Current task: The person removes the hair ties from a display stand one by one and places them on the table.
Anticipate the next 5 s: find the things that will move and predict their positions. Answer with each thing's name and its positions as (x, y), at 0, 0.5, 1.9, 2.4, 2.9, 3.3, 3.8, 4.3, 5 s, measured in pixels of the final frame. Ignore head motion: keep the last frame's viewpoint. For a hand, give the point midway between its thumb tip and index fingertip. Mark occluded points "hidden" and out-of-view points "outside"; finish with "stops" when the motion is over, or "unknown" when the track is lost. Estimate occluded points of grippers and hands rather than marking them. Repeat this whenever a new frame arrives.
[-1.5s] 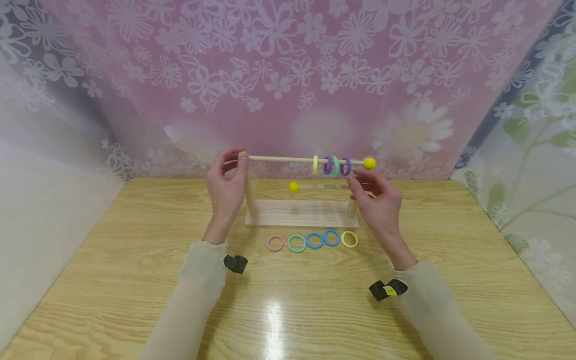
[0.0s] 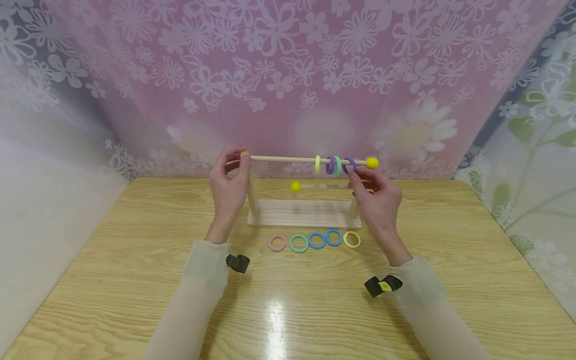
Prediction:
purple hair tie: (351, 166) (352, 166) (357, 166) (362, 163) (366, 163) (370, 162) (376, 162) (382, 172) (373, 194)
right hand: (357, 173) (360, 172) (366, 170) (369, 169) (373, 169) (378, 169) (383, 169) (390, 175) (384, 197)

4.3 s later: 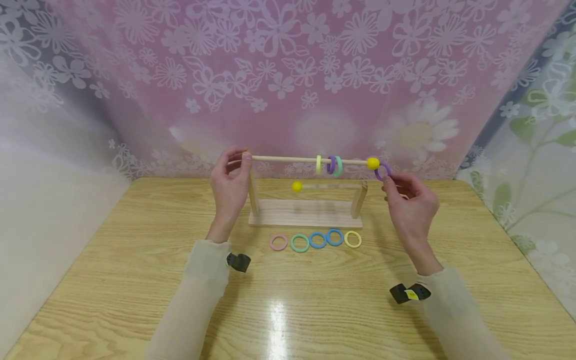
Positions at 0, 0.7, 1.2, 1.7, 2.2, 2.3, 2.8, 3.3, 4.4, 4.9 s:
purple hair tie: (383, 172) (374, 193) (353, 210) (333, 227) (313, 242) (308, 245) (294, 256) (289, 260) stops
right hand: (391, 175) (385, 197) (365, 212) (346, 226) (325, 239) (321, 242) (306, 252) (301, 254) (303, 249) (310, 234)

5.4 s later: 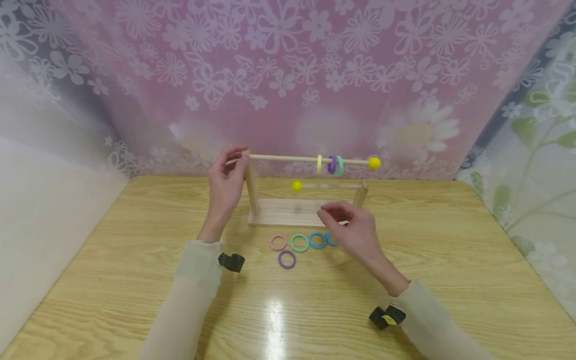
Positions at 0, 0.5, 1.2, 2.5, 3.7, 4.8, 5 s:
mint green hair tie: (340, 166) (340, 166) (340, 165) (352, 165) (373, 164) (384, 171) (383, 175)
right hand: (325, 212) (344, 190) (346, 172) (361, 168) (383, 167) (396, 173) (395, 178)

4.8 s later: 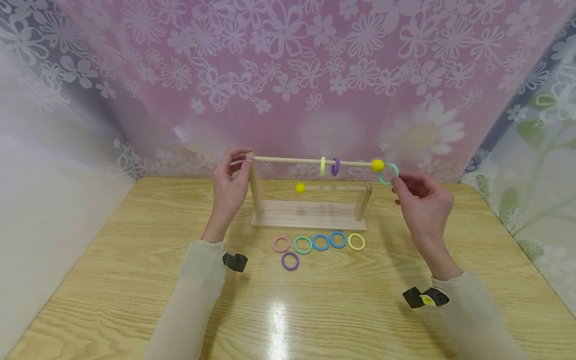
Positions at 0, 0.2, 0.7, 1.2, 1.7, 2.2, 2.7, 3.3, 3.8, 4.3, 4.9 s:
mint green hair tie: (388, 174) (387, 178) (374, 192) (359, 202) (345, 213) (331, 224) (320, 236) (316, 254) (314, 261) stops
right hand: (400, 176) (398, 181) (388, 195) (373, 202) (358, 212) (345, 223) (335, 233) (329, 249) (327, 256) stops

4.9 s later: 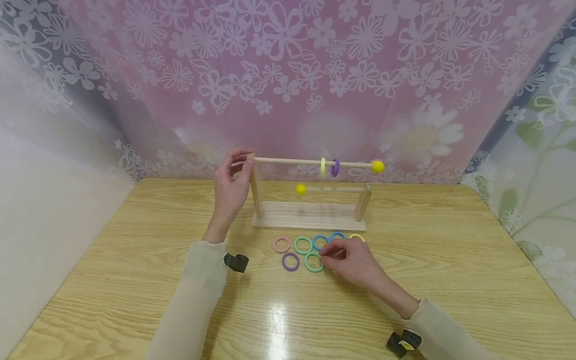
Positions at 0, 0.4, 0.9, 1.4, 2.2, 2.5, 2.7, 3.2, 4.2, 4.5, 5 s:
purple hair tie: (336, 168) (336, 168) (336, 168) (336, 168) (336, 168) (336, 168) (336, 168) (336, 167) (341, 168) (345, 167) (351, 167)
right hand: (327, 257) (332, 248) (337, 236) (342, 221) (346, 196) (346, 188) (345, 183) (341, 176) (346, 173) (351, 172) (359, 172)

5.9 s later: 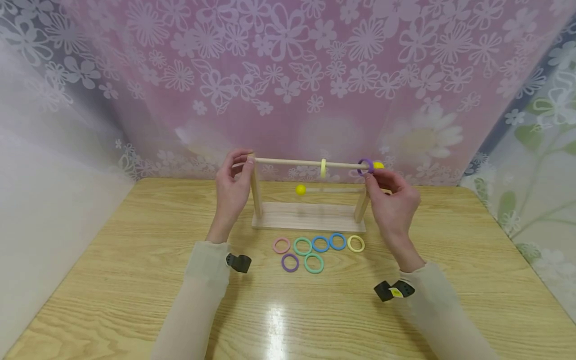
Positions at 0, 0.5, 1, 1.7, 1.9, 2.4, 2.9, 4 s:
purple hair tie: (365, 168) (374, 167) (381, 169) (390, 174) (391, 178) (386, 189) (379, 201) (359, 226)
right hand: (373, 173) (382, 171) (388, 173) (401, 179) (403, 181) (400, 193) (393, 202) (372, 226)

